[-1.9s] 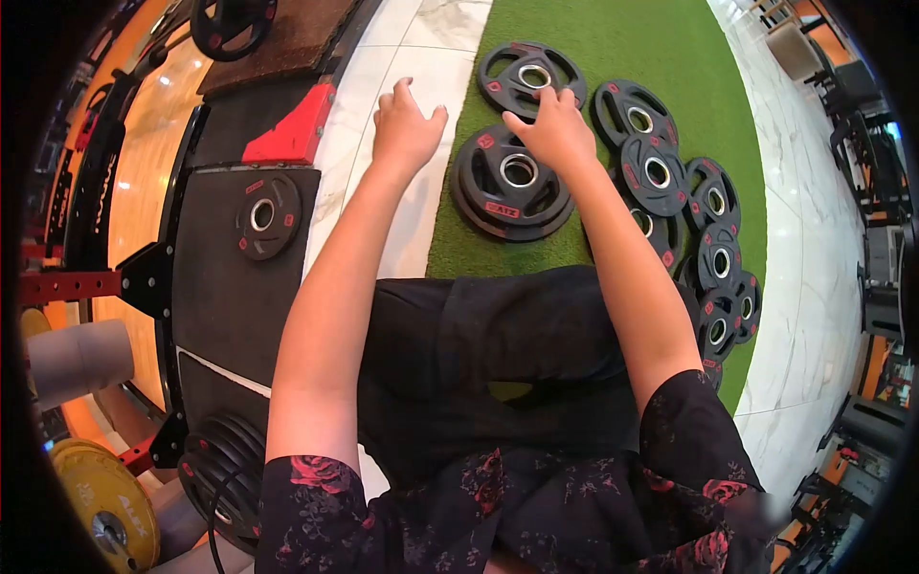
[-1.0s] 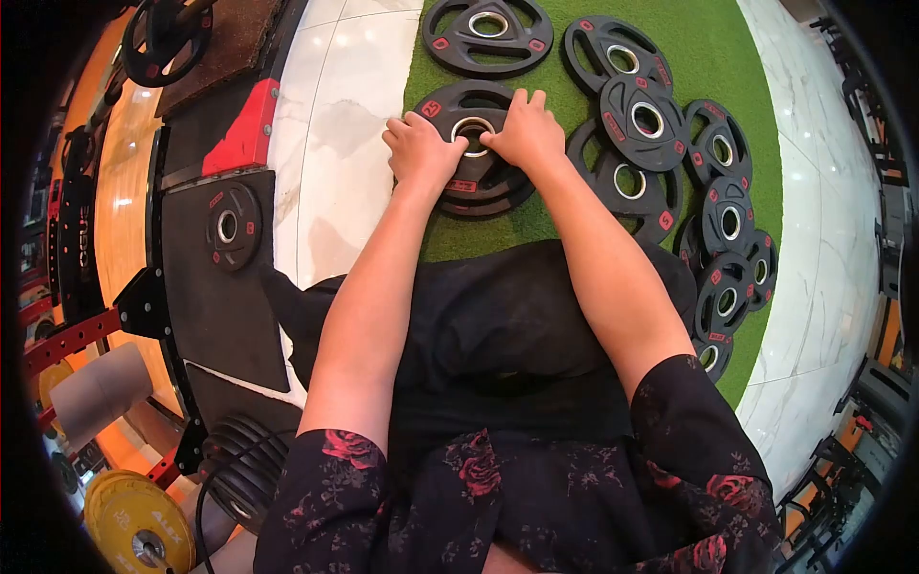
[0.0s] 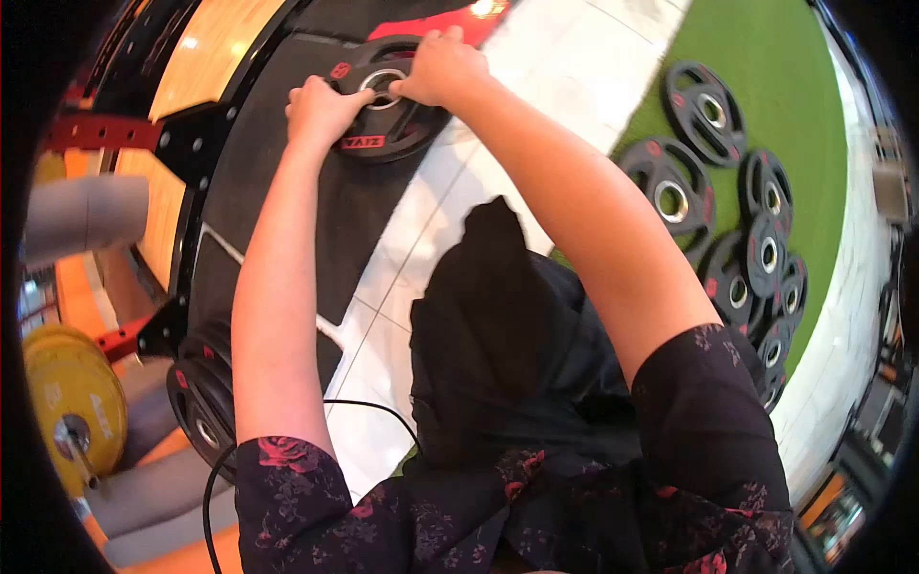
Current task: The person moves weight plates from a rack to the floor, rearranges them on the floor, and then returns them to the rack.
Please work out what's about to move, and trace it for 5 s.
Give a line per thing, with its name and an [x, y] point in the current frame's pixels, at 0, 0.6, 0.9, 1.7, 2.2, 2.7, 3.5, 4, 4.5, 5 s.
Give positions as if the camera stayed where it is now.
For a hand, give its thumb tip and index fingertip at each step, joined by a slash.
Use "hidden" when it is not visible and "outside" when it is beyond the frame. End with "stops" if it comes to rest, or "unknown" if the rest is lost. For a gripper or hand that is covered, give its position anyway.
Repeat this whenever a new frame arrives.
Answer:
small black ZIVA tri-grip weight plate: [383, 89] [372, 106] stops
large black tri-grip weight plate: [677, 216] [677, 216] [677, 216] [677, 216] [675, 205] [672, 202] [673, 207] [655, 122] [285, 149] [282, 224]
left hand: [369, 97]/[327, 93] [367, 111]/[322, 100] [364, 112]/[318, 101] [684, 168]/[654, 112] [646, 191]/[615, 140] [663, 200]/[616, 155] [661, 202]/[613, 155] [636, 117]/[568, 64] [271, 162]/[225, 163] [276, 237]/[231, 244]
right hand: [393, 94]/[438, 47] [384, 101]/[411, 60] [384, 100]/[418, 59] [715, 202]/[743, 198] [693, 207]/[716, 202] [672, 205]/[716, 200] [676, 210]/[718, 195] [663, 130]/[719, 115] [294, 145]/[359, 58] [291, 218]/[307, 160]

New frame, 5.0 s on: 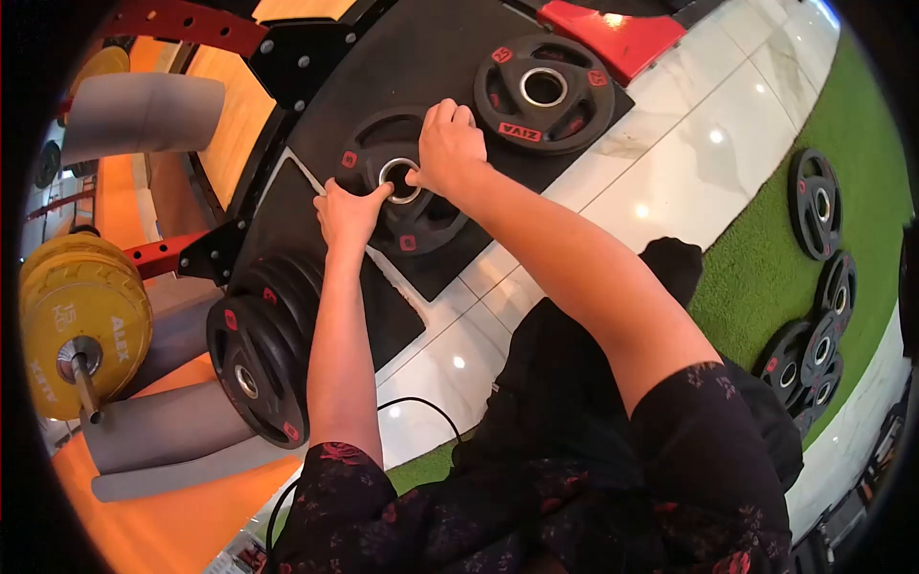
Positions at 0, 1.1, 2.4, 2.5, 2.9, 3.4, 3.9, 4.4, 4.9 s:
small solid black weight plate: hidden hidden [821, 349] [820, 349] [823, 348] [794, 209] [560, 79] [550, 82] [549, 82]
left hand: [388, 191]/[326, 183] [428, 155]/[365, 145] [816, 348]/[815, 304] [817, 346]/[815, 303] [818, 339]/[817, 299] [782, 196]/[748, 129] [542, 80]/[492, 59] [534, 80]/[484, 45] [785, 169]/[768, 113]
right hand: [413, 176]/[448, 117] [456, 154]/[480, 90] [819, 351]/[830, 367] [817, 351]/[829, 366] [822, 354]/[840, 362] [796, 220]/[828, 226] [566, 87]/[622, 62] [560, 87]/[607, 65] [793, 227]/[816, 204]

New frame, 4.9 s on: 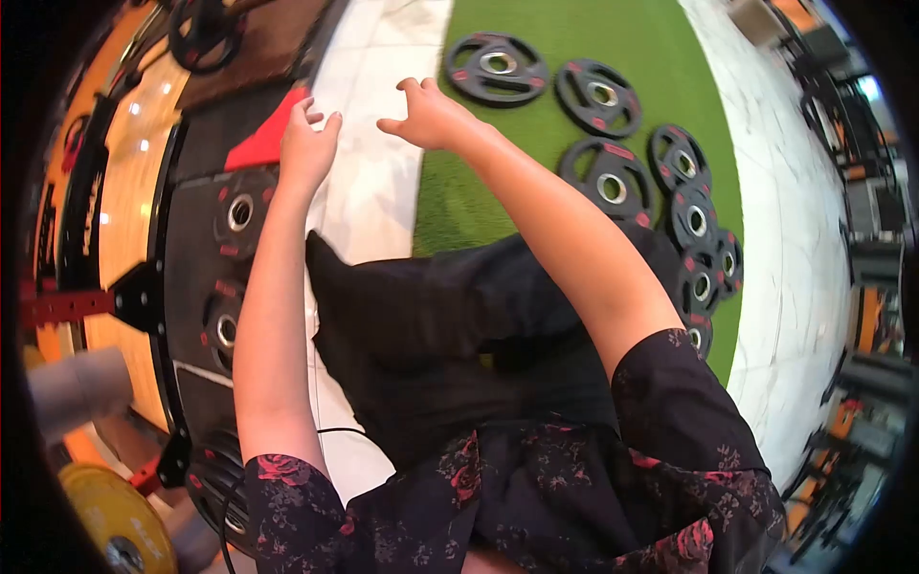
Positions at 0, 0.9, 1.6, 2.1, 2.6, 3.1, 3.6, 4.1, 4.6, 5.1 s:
small black ZIVA tri-grip weight plate: [701, 286] [701, 286] [701, 284] [700, 194] [296, 146] [224, 212] [235, 213] stops
left hand: [337, 113]/[310, 100] [708, 262]/[698, 231] [696, 279]/[682, 240] [695, 194]/[652, 140] [289, 152]/[225, 153] [220, 218]/[192, 230] [234, 219]/[209, 231] [348, 111]/[310, 96] [613, 180]/[584, 146] [578, 177]/[554, 149]
right hand: [382, 127]/[409, 85] [722, 280]/[735, 269] [703, 290]/[727, 284] [704, 202]/[735, 188] [309, 145]/[370, 77] [230, 213]/[252, 164] [240, 212]/[259, 167] [380, 127]/[422, 80] [615, 182]/[643, 160] [624, 188]/[655, 178]

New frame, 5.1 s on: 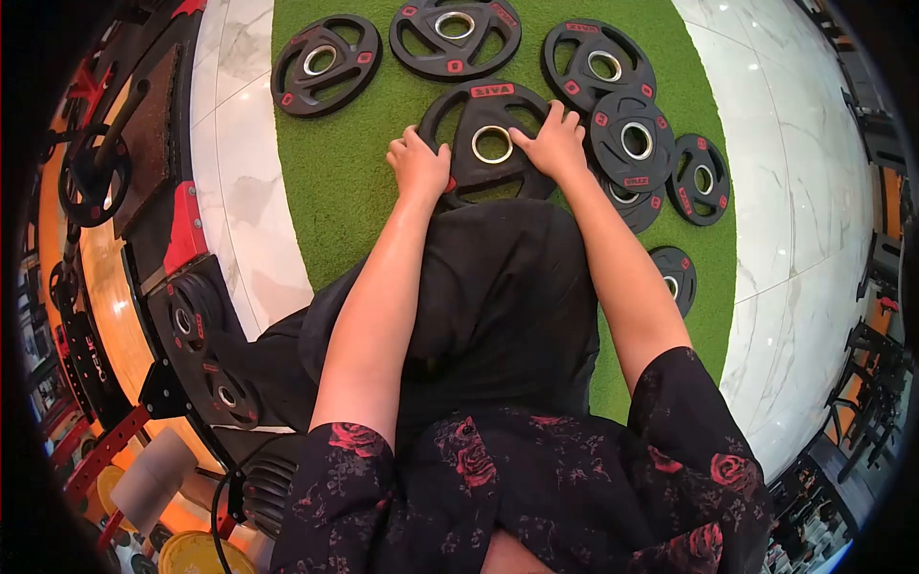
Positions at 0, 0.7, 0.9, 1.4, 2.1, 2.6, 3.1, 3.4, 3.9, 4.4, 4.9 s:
large black tri-grip weight plate: [492, 145] [438, 164] [418, 174] [416, 173] [398, 160] [396, 161] [313, 176] [202, 251] [200, 404] [222, 401] [226, 396]
left hand: [447, 147]/[408, 126] [389, 173]/[351, 170] [370, 180]/[339, 182] [369, 183]/[342, 186] [350, 172]/[323, 182] [352, 173]/[322, 180] [271, 202]/[248, 211] [176, 283]/[168, 291] [199, 420]/[199, 429] [222, 417]/[222, 427] [224, 410]/[226, 419]
right hand: [512, 136]/[558, 104] [456, 137]/[494, 105] [447, 138]/[476, 117] [468, 150]/[482, 133] [454, 152]/[472, 129] [445, 138]/[466, 128] [362, 137]/[386, 115] [226, 201]/[245, 165] [197, 372]/[196, 358] [216, 370]/[215, 363] [218, 372]/[218, 356]

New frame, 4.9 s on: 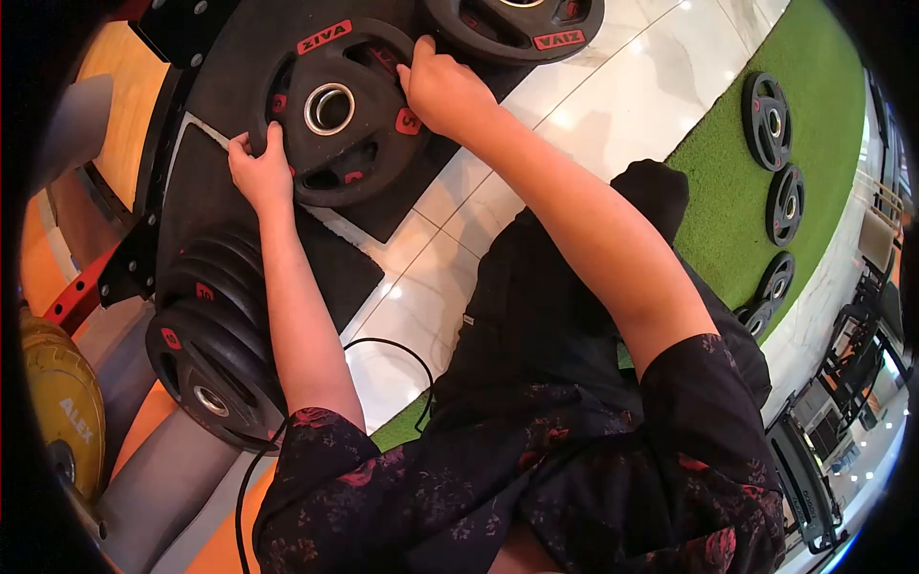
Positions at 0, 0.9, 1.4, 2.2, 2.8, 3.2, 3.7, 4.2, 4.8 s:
large black tri-grip weight plate: [774, 122] [774, 122] [774, 122] [773, 123] [764, 148] [740, 189] [731, 184] stops
left hand: [275, 122]/[249, 134] [790, 137]/[783, 93] [780, 163]/[779, 138] [753, 154]/[751, 132] [747, 163]/[754, 135] [736, 168]/[727, 135] [737, 162]/[721, 145] [728, 156]/[720, 135] [729, 160]/[721, 137]
right hand: [401, 75]/[428, 61] [792, 198]/[785, 182] [772, 188]/[772, 184] [753, 163]/[768, 155] [759, 185]/[755, 185] [734, 235]/[730, 229] [755, 219]/[757, 225] [751, 213]/[755, 218] [749, 211]/[756, 218]

